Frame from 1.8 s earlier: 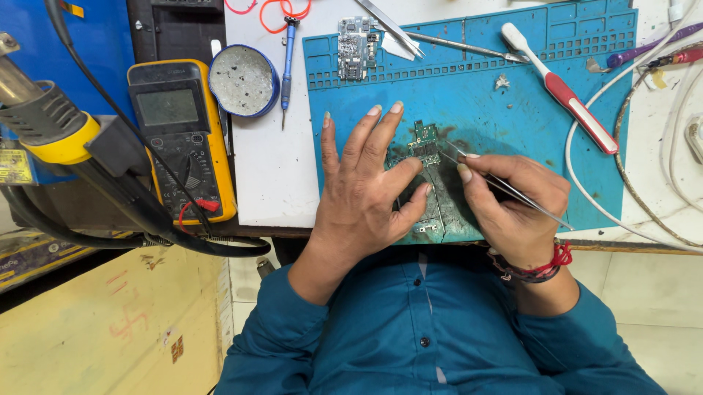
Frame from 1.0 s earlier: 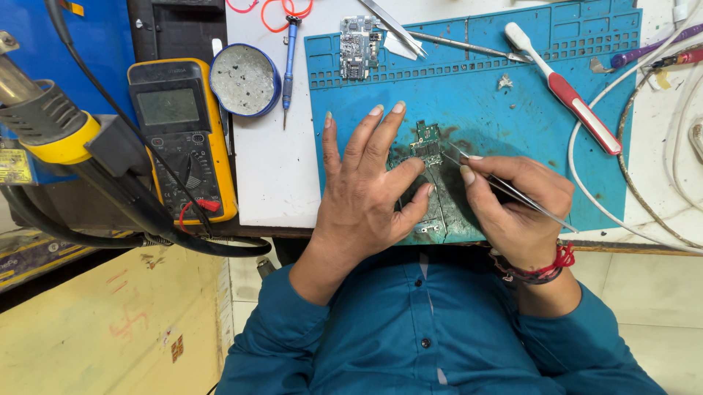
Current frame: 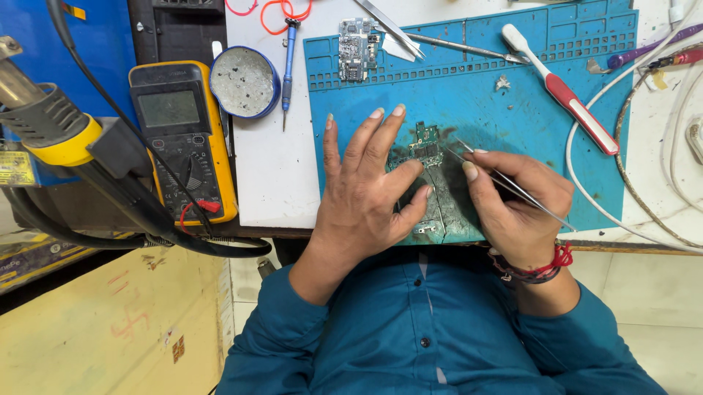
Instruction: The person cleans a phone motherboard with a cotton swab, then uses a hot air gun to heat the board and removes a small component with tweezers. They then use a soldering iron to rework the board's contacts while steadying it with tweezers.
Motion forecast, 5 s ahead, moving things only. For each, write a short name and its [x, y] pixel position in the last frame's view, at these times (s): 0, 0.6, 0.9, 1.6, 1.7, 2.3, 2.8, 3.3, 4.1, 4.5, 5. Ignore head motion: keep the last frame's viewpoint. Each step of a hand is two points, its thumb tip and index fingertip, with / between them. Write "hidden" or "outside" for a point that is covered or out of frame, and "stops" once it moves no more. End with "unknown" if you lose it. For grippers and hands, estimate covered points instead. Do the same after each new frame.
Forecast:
left hand: [428, 192]/[418, 172] [444, 202]/[427, 162] [448, 206]/[427, 159] [451, 208]/[427, 159] [451, 208]/[426, 159] stops

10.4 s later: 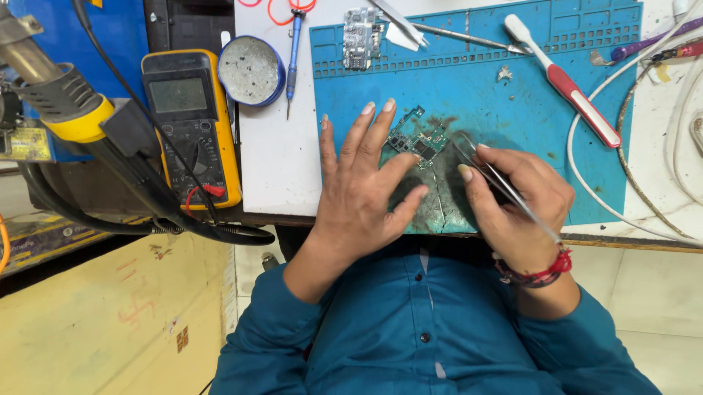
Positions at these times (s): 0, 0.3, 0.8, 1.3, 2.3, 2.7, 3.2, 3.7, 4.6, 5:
metal tweezers: [507, 190] [489, 206] [497, 201] [509, 195] [503, 195] [503, 195] [501, 197] [497, 198] [496, 201] [493, 224]
left hand: [424, 191]/[413, 164] [439, 205]/[423, 163] [439, 203]/[423, 164] [441, 203]/[422, 165] [437, 202]/[421, 165] [437, 202]/[422, 164] [438, 203]/[420, 165] [438, 202]/[421, 163] [436, 203]/[421, 164] [422, 213]/[422, 200]
right hand: [471, 167]/[484, 155] [454, 186]/[460, 169] [457, 183]/[460, 168] [465, 179]/[466, 165] [461, 178]/[463, 165] [461, 178]/[462, 165] [460, 179]/[460, 166] [457, 181]/[457, 167] [454, 185]/[454, 170] [449, 222]/[450, 203]

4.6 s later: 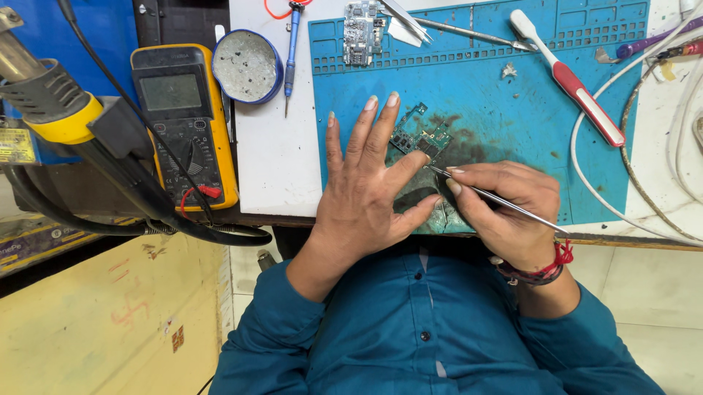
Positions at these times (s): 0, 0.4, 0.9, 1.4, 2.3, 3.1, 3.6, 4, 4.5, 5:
metal tweezers: [498, 200] [495, 223] [501, 196] stops
left hand: [437, 201]/[422, 163] [422, 212]/[423, 199] [434, 202]/[418, 169] stops
right hand: [455, 184]/[456, 168] [450, 221]/[452, 202] [461, 180]/[472, 165] [460, 179]/[467, 165] [460, 181]/[466, 168] [461, 178]/[468, 166] [462, 179]/[469, 167] [461, 179]/[467, 166] [462, 178]/[468, 165] [463, 174]/[472, 163]

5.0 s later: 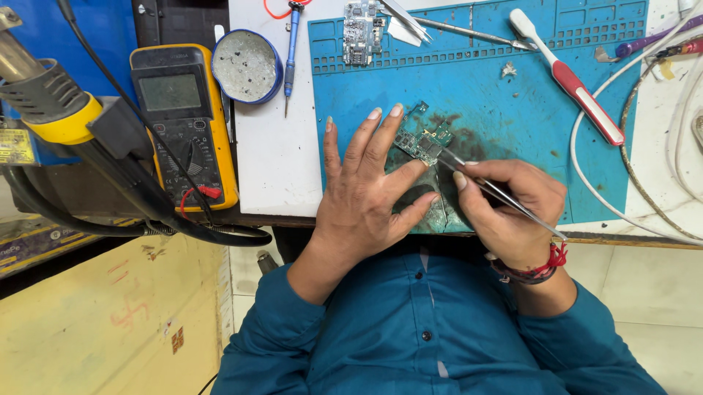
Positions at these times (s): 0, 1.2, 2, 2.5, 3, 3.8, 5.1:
metal tweezers: [498, 192] [499, 198] [500, 180] [498, 197] [482, 215] [498, 208] [496, 199]
round blue tin of flux paste: [247, 66] [247, 66] [251, 63] [340, 130] [408, 178] [316, 123] [273, 93]
left hand: [434, 201]/[420, 169] [433, 195]/[420, 172] [291, 65]/[212, 37] [368, 142]/[319, 90] [431, 192]/[401, 135] [360, 130]/[287, 79] [433, 194]/[424, 155]
right hand: [463, 173]/[472, 162] [456, 186]/[467, 173] [463, 170]/[480, 154] [461, 180]/[476, 167] [452, 189]/[459, 183] [462, 187]/[475, 178] [459, 179]/[467, 173]

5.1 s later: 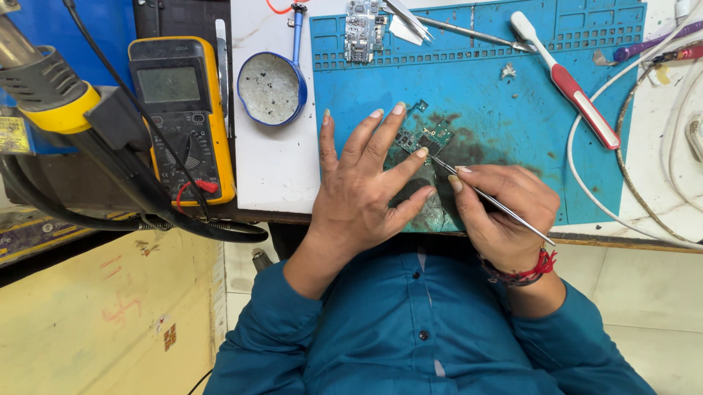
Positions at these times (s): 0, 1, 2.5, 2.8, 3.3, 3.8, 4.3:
right hand: [456, 179]/[464, 173] [457, 176]/[466, 171] [467, 190]/[469, 181] stops

